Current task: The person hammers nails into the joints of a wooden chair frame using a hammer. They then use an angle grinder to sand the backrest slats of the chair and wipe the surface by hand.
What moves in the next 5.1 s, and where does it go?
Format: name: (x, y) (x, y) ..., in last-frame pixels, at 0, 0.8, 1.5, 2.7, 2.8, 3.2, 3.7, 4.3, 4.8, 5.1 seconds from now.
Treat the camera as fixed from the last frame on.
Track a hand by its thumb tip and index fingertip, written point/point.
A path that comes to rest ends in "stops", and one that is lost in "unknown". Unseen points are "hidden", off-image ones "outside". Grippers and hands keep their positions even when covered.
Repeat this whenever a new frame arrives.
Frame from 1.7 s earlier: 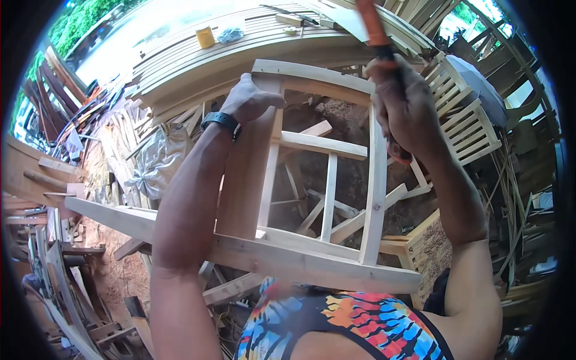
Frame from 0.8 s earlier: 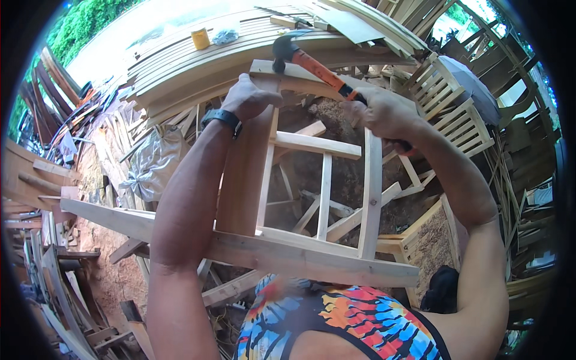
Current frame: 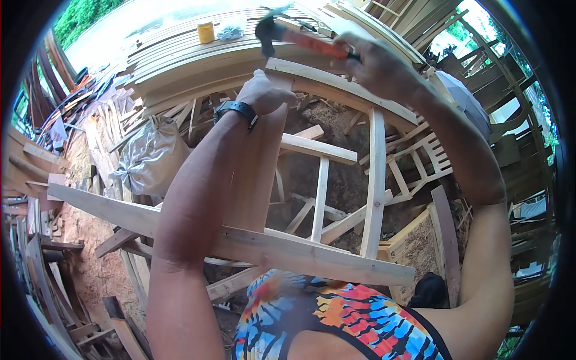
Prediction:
claw hammer with orange and black handle: (328, 49) (343, 44) (341, 51) (427, 119) (424, 116) (419, 114) (452, 95) (440, 103) (421, 121) (422, 120)
wooden chair frame with slatted backrest: (268, 182) (268, 182) (267, 182) (280, 172) stops
left hand: (294, 98)/(260, 76) (297, 98)/(264, 82) (296, 98)/(263, 81) (369, 117)/(365, 115) (369, 119)/(364, 116) (370, 123)/(371, 121) (372, 123)/(372, 122) stops
right hand: (337, 60)/(339, 49) (354, 58)/(352, 45) (353, 69)/(350, 60) (425, 134)/(431, 123) (422, 132)/(429, 121) (425, 125)/(429, 115) (436, 110)/(439, 104) (430, 123)/(435, 114) (429, 132)/(431, 124) (431, 129)/(434, 121)

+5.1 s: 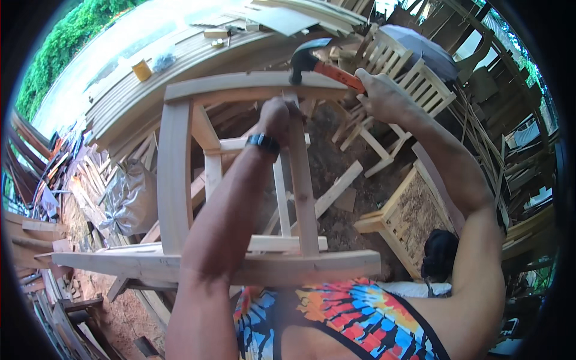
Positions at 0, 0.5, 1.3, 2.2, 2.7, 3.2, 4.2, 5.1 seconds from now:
claw hammer with orange and black handle: (346, 78) (367, 90) (378, 279) (434, 301) (377, 277) (417, 267) (373, 211) (388, 150)
wooden chair frame with slatted backrest: (216, 182) (217, 187) (215, 192) (209, 189) (220, 182) (215, 189) (242, 202) (232, 289)
left hand: (294, 105)/(295, 105) (292, 84)/(297, 92) (309, 134)/(317, 155) (315, 151)/(317, 173) (318, 148)/(323, 168) (316, 160)/(316, 179) (297, 139)/(281, 148) (321, 209)/(292, 191)
right hand: (359, 83)/(361, 74) (372, 111)/(378, 97) (373, 295)/(382, 280) (386, 311)/(396, 299) (380, 293)/(391, 281) (409, 280)/(416, 271) (362, 213)/(366, 214) (370, 143)/(370, 140)

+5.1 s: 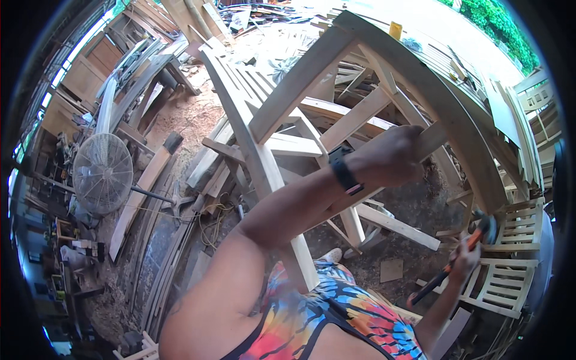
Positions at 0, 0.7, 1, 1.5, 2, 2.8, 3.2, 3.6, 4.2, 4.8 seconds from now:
claw hammer with orange and black handle: (464, 252) (459, 169) (428, 184) (373, 171) (368, 166) (437, 207) (445, 244) (446, 246) (446, 245) (442, 232)
wooden chair frame with slatted backrest: (320, 135) (277, 163) (257, 168) (248, 177) (254, 171) (304, 167) (342, 171) (339, 170) (338, 171) (331, 167)
left hand: (419, 169)/(416, 146) (272, 255)/(270, 243) (259, 263)/(256, 256) (243, 268)/(231, 259) (244, 266)/(239, 260) (258, 243)/(252, 245) (266, 226)/(259, 227) (268, 233)/(263, 213) (269, 228)/(264, 216) (262, 217)/(262, 215)
right hand: (463, 231)/(465, 231) (450, 145)/(443, 148) (422, 171)/(416, 166) (372, 174)/(357, 166) (369, 161)/(347, 167) (436, 208)/(408, 210) (448, 245)/(419, 234) (450, 247)/(422, 239) (449, 245)/(421, 236) (442, 232)/(409, 231)

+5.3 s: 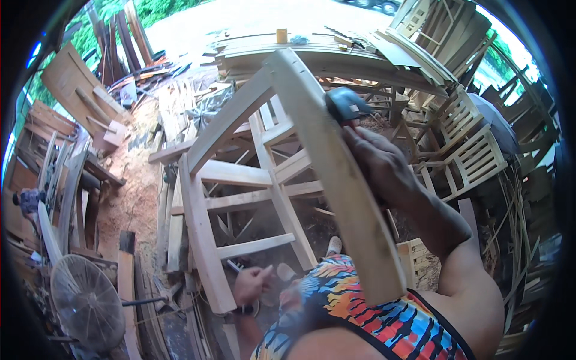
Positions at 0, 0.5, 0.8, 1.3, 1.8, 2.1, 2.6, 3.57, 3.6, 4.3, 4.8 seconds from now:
claw hammer with orange and black handle: (358, 130) (255, 181) (231, 197) (240, 177) (347, 203) (333, 186) (341, 142) (320, 105) (329, 104) (373, 171) (368, 168)
wooden chair frame with slatted backrest: (265, 166) (259, 170) (259, 168) (243, 174) (224, 177) (211, 185) (210, 180) (226, 164) (226, 164) (248, 157) (246, 161)
left hand: (271, 266)/(274, 271) (213, 354)/(197, 263) (227, 344)/(181, 267) (180, 323)/(152, 268) (136, 302)/(135, 283) (138, 302)/(135, 285) (160, 281)/(156, 262) (156, 252)/(139, 239) (156, 249)/(137, 236) (285, 176)/(281, 180) (321, 197)/(340, 201)
right hand: (350, 126)/(334, 142) (227, 155)/(238, 167) (194, 173)/(216, 176) (202, 155)/(212, 167) (322, 180)/(323, 186) (311, 182)/(316, 181) (324, 145)/(325, 147) (312, 124)/(313, 121) (323, 124)/(324, 120) (378, 184)/(380, 173) (378, 181)/(378, 169)

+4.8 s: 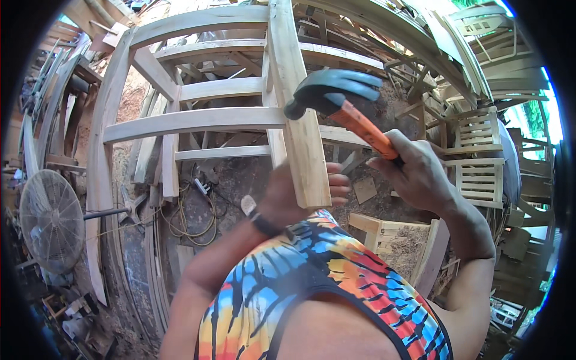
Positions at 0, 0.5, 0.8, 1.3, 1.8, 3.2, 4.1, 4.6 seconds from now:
claw hammer with orange and black handle: (373, 137) (387, 122) (488, 98) (375, 111) (387, 63) (346, 11) outside (338, 9)
wooden chair frame with slatted backrest: (225, 79) (229, 76) (220, 80) (229, 74) (222, 71) (225, 73) (229, 68) (224, 70)
left hand: (303, 147)/(325, 161) (304, 136)/(328, 157) (297, 136)/(326, 158) (298, 143)/(325, 166) (251, 46)/(298, 49) (265, 45)/(298, 50) stops
right hand: (379, 158)/(385, 144) (397, 138)/(402, 131) (424, 117)/(428, 111) (383, 127)/(401, 123) (391, 95)/(387, 88) (351, 35)/(360, 38) outside/(357, 11) (345, 21)/(355, 28)

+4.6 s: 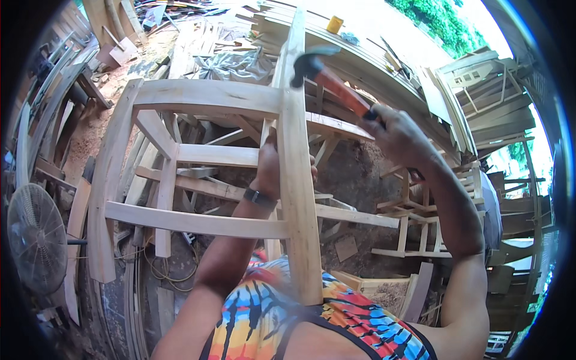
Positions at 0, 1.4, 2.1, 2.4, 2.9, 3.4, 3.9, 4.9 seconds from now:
claw hammer with orange and black handle: (356, 103) (194, 101) (226, 129) (218, 109) (234, 65) (231, 85) outside (222, 86)
wooden chair frame with slatted backrest: (229, 142) (178, 150) (201, 174) (208, 172) (205, 174) (212, 170) (212, 167) (205, 173)
left hand: (274, 124)/(308, 142) (118, 131)/(142, 138) (143, 179)/(166, 191) (147, 180)/(166, 189) (150, 181)/(168, 191) (155, 179)/(172, 184) (156, 179)/(177, 187) (154, 182)/(174, 190)
right hand: (360, 119)/(367, 124) (193, 132)/(208, 124) (230, 159)/(247, 156) (235, 137)/(243, 130) (235, 103)/(242, 103) (231, 113)/(245, 113) (226, 56)/(239, 61) (232, 102)/(251, 104)

